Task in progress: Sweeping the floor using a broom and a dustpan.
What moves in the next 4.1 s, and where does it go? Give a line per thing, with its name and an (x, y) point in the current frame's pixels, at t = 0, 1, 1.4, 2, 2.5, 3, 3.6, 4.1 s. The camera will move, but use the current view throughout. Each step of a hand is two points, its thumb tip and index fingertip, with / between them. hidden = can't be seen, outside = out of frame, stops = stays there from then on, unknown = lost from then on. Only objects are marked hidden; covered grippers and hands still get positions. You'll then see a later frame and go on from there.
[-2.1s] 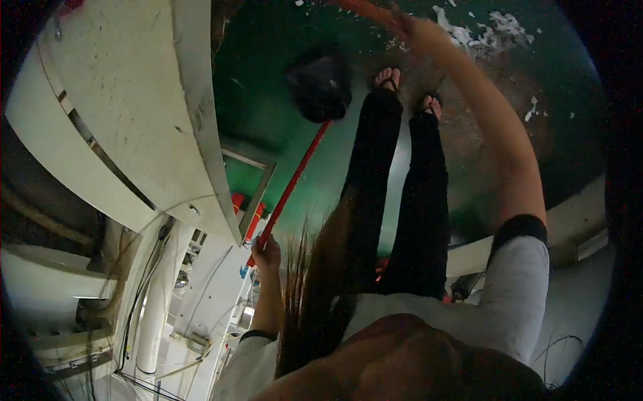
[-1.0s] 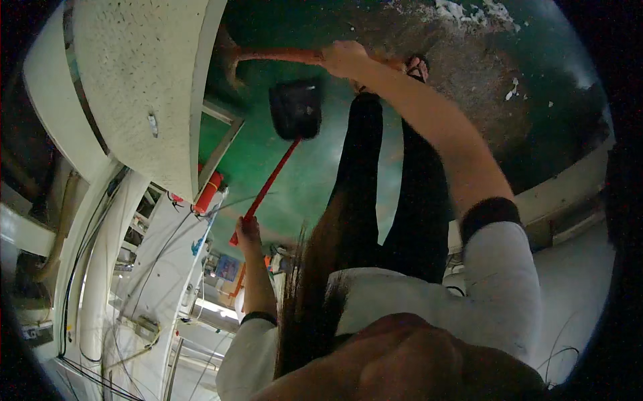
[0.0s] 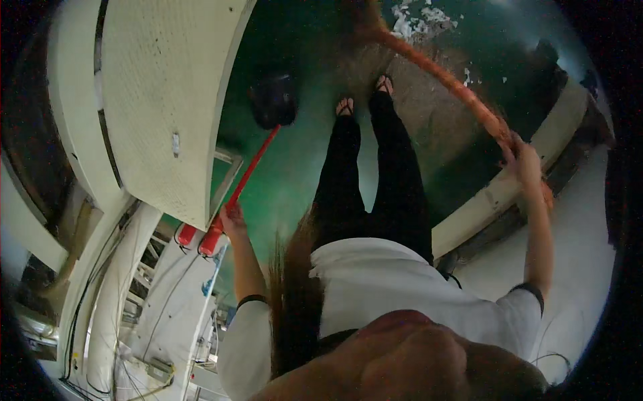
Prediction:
straw broom with orange handle: (437, 72) outside outside outside outside outside outside outside
black dustpan with red handle: (273, 102) (312, 24) (310, 18) (312, 21) (319, 15) (317, 19) (310, 18) (316, 19)
left hand: (222, 207)/(226, 202) (217, 111)/(228, 109) (213, 81)/(224, 82) (210, 83)/(220, 85) (209, 83)/(221, 83) (205, 79)/(216, 79) (212, 73)/(226, 79) (203, 80)/(213, 80)
right hand: (506, 144)/(511, 131) (470, 27)/(468, 21) outside outside outside/(475, 5) (479, 16)/(479, 14) outside outside

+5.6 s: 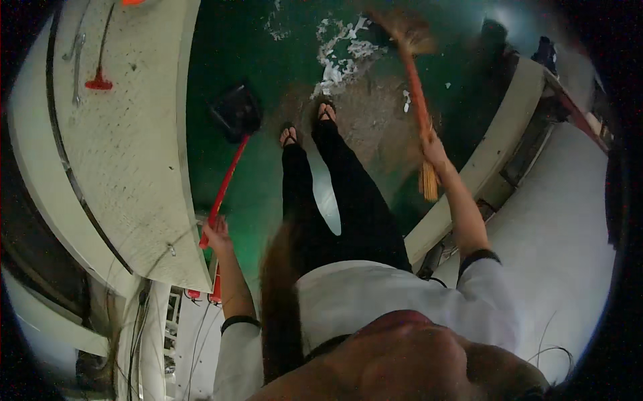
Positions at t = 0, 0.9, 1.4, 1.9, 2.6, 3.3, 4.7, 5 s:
straw broom with orange handle: (415, 85) (329, 82) (356, 141) (238, 99) (392, 160) (463, 167) (446, 137) (393, 114)
black dustpan with red handle: (237, 114) (229, 131) (246, 145) (249, 158) (252, 165) (296, 120) (281, 113) (276, 114)
left hand: (204, 222)/(211, 218) (222, 214)/(219, 210) (208, 230)/(206, 222) (211, 240)/(209, 235) (210, 229)/(208, 221) (223, 210)/(215, 198) (229, 191)/(226, 183) (234, 192)/(229, 184)
right hand: (425, 131)/(430, 124) (366, 129)/(364, 99) (386, 200)/(385, 172) (268, 123)/(263, 112) (420, 228)/(424, 207) (473, 141)/(479, 136) (436, 160)/(443, 151) (384, 135)/(397, 121)

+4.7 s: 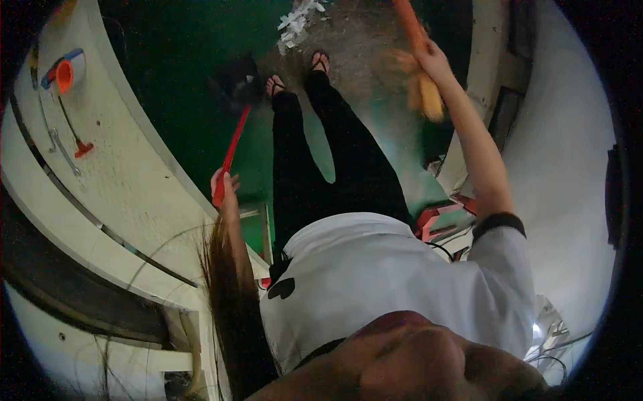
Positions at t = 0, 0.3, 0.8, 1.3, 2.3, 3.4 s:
straw broom with orange handle: (410, 22) (347, 29) (348, 93) (377, 81) (388, 64) (361, 116)
black dustpan with red handle: (238, 84) (233, 88) (229, 98) (245, 105) (248, 106) (239, 117)
pile of white paper scraps: (298, 22) (298, 22) (290, 47) (300, 54) (300, 54) (236, 96)
left hand: (225, 174)/(222, 169) (229, 173)/(225, 168) (222, 172)/(218, 165) (235, 175)/(230, 167) (199, 121)/(199, 114) (217, 180)/(213, 175)
right hand: (412, 50)/(417, 39) (349, 53)/(357, 34) (381, 153)/(387, 124) (426, 147)/(422, 143) (415, 104)/(407, 89) (427, 183)/(421, 149)

